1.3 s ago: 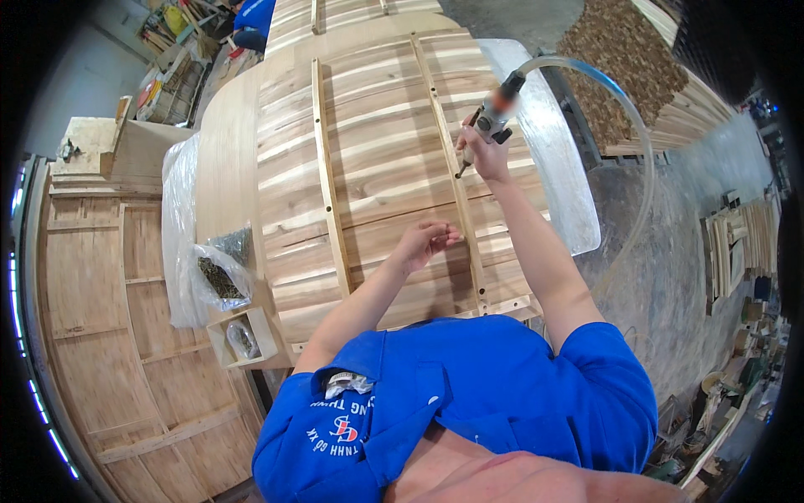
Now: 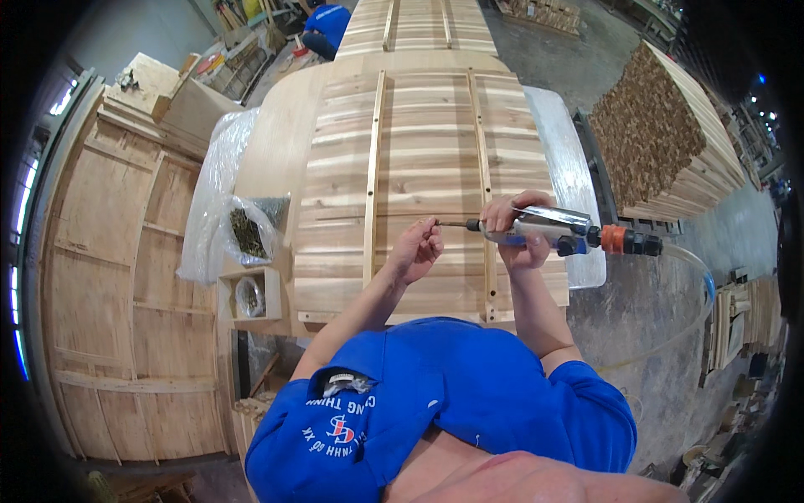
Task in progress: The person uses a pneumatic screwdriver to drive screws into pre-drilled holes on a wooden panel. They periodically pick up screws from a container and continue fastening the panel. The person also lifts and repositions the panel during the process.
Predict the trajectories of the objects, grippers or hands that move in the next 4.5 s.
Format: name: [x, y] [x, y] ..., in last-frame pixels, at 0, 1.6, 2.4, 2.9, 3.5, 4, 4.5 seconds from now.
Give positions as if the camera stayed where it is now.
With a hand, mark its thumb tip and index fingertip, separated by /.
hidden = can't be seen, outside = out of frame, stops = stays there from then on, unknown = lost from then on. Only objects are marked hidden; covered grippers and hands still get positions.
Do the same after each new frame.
pneumatic screwdriver: [553, 229] [639, 260] [606, 260] [605, 274] [594, 260] [635, 230] [636, 161]
left hand: [429, 215]/[433, 222] [247, 291]/[246, 294] [394, 186]/[398, 178] [423, 173]/[430, 165] [436, 174]/[442, 163] [482, 137]/[460, 97] [476, 114]/[445, 100]
right hand: [533, 236]/[518, 198] [643, 276]/[648, 223] [595, 284]/[596, 218] [593, 297]/[595, 231] [575, 280]/[575, 216] [634, 277]/[659, 205] [649, 196]/[654, 145]

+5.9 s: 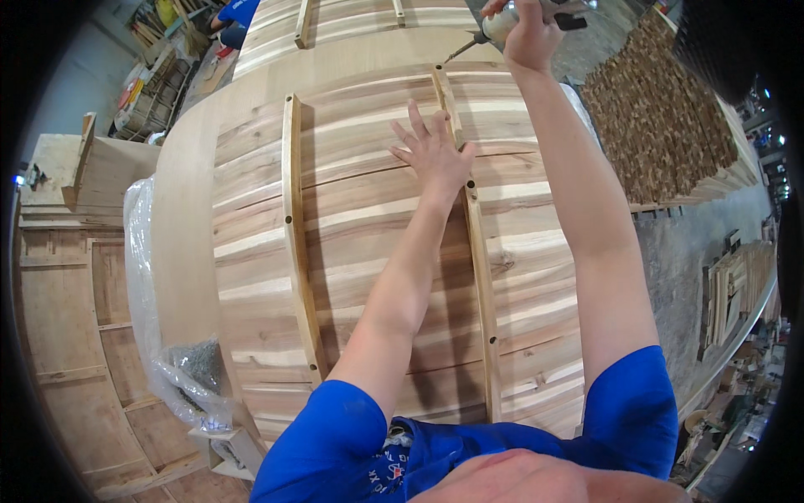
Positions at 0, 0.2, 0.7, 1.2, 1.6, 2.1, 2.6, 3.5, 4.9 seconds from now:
pneumatic screwdriver: [513, 18] [479, 21] [472, 17] [441, 37] [445, 47] [439, 48] [600, 221] [451, 450] outside
left hand: [469, 144]/[445, 114] [468, 144]/[440, 123] [469, 146]/[438, 121] [468, 143]/[439, 122] [466, 144]/[438, 124] [466, 142]/[436, 124] [394, 179]/[377, 153] [203, 385]/[196, 378] [291, 471]/[292, 465]
right hand: outside outside outside outside outside outside [544, 215]/[517, 172] [415, 456]/[425, 445] outside

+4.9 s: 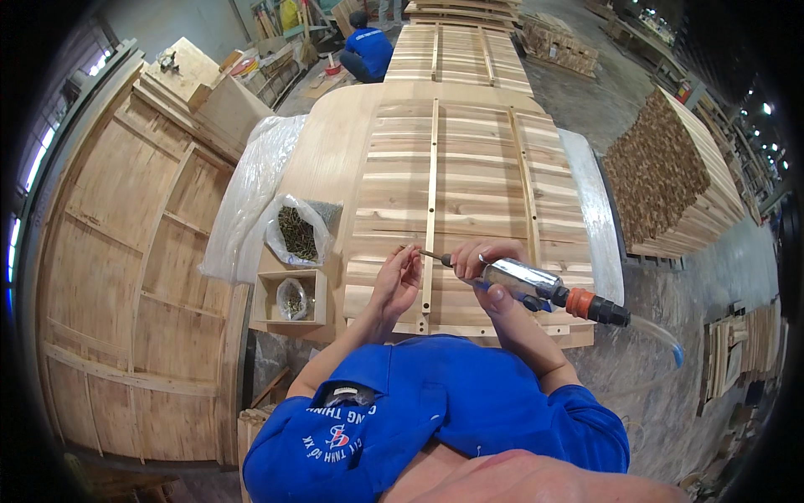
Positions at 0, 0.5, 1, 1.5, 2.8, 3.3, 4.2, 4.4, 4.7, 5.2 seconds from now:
pneumatic screwdriver: [528, 282] [532, 291] [587, 281] [625, 296] [645, 267] [634, 248] [583, 121] [568, 107] [550, 108] [540, 111]
left hand: [407, 247]/[407, 246] [409, 245]/[419, 245] [292, 291]/[289, 290] [293, 293]/[292, 293] [509, 223]/[511, 219] [510, 219]/[511, 216] [529, 172]/[529, 156] [527, 163]/[526, 151] [522, 166]/[519, 153] [495, 221]/[495, 207]
right hand: [496, 292]/[487, 253] [512, 304]/[506, 254] [575, 293]/[575, 243] [603, 301]/[607, 260] [625, 279]/[627, 240] [617, 259]/[613, 229] [564, 119]/[565, 114] [548, 107]/[548, 106] [533, 110]/[532, 112] [526, 116]/[526, 118]

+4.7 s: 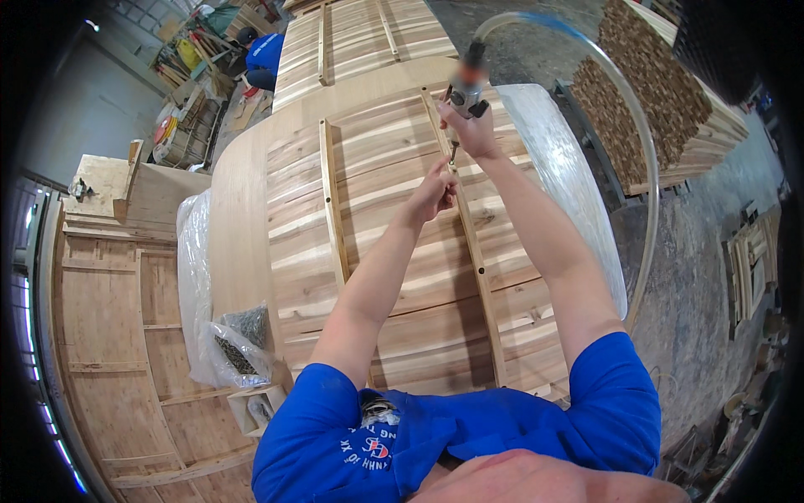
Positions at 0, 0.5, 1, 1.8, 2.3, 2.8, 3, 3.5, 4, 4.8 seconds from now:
pneumatic screwdriver: [465, 94] [453, 100] [621, 235] [597, 271] stops
wooden panel with two battens: [402, 233] [402, 233] [402, 233] [407, 244] [416, 256] [425, 262] [413, 258] [402, 248] [391, 249] [391, 249]
left hand: [456, 182]/[449, 159] [434, 279]/[432, 256] [365, 348]/[336, 326] [365, 341]/[346, 321] [396, 350]/[379, 331] [567, 359]/[564, 333] [561, 340]/[547, 321] [555, 341]/[536, 327] [553, 339]/[538, 332] [640, 171]/[632, 172]
right hand: [439, 108]/[441, 107] [433, 116]/[437, 115] [629, 226]/[614, 221] [533, 273]/[541, 262] [566, 390]/[572, 380] [577, 452]/[580, 440] [606, 456]/[610, 444] [648, 418]/[646, 408] [680, 311]/[677, 304] [670, 177]/[664, 174]

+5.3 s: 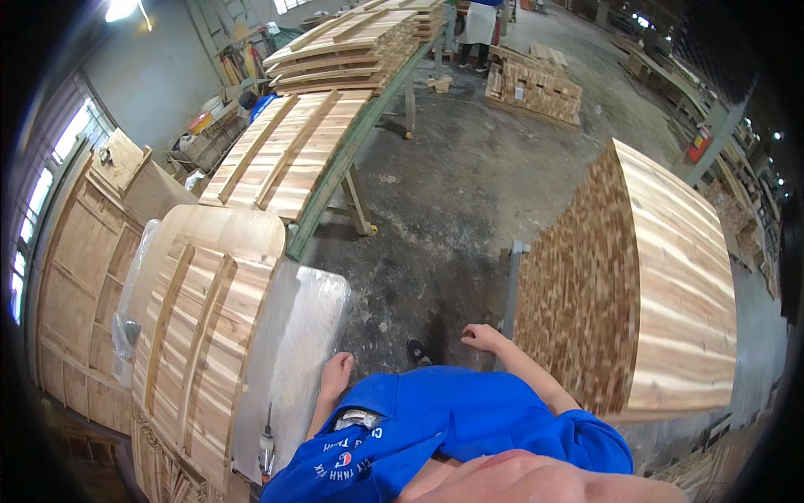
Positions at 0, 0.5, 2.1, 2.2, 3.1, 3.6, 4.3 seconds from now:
left hand: [352, 357]/[351, 355] [373, 218]/[373, 217] [287, 165]/[280, 164] [286, 166]/[280, 166] [287, 163]/[282, 162] [250, 219]/[239, 227] [302, 297]/[300, 304]
right hand: [462, 343]/[464, 336] [491, 275]/[496, 280] [352, 78]/[359, 76] [351, 79]/[359, 77] [356, 81]/[361, 73] [314, 120]/[309, 117] [228, 285]/[225, 284]

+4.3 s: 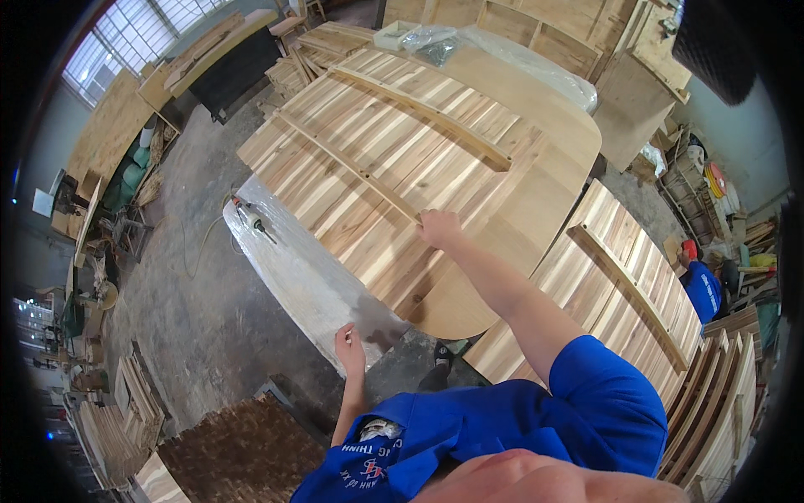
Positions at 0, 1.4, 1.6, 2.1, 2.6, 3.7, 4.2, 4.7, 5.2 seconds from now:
wooden panel with two battens: [383, 157] [390, 124] [398, 63] [502, 245] [671, 382] [601, 363] [604, 354] [610, 349] [610, 349]
left hand: [354, 328]/[350, 321] [226, 200]/[237, 191] [216, 203]/[215, 188] [458, 413]/[411, 354] [484, 431]/[508, 431] [496, 426]/[520, 430] [508, 419]/[540, 422] [505, 419]/[540, 422] [331, 399]/[333, 384]
right hand: [416, 227]/[425, 219] [430, 280]/[444, 273] [450, 291]/[462, 271] unknown

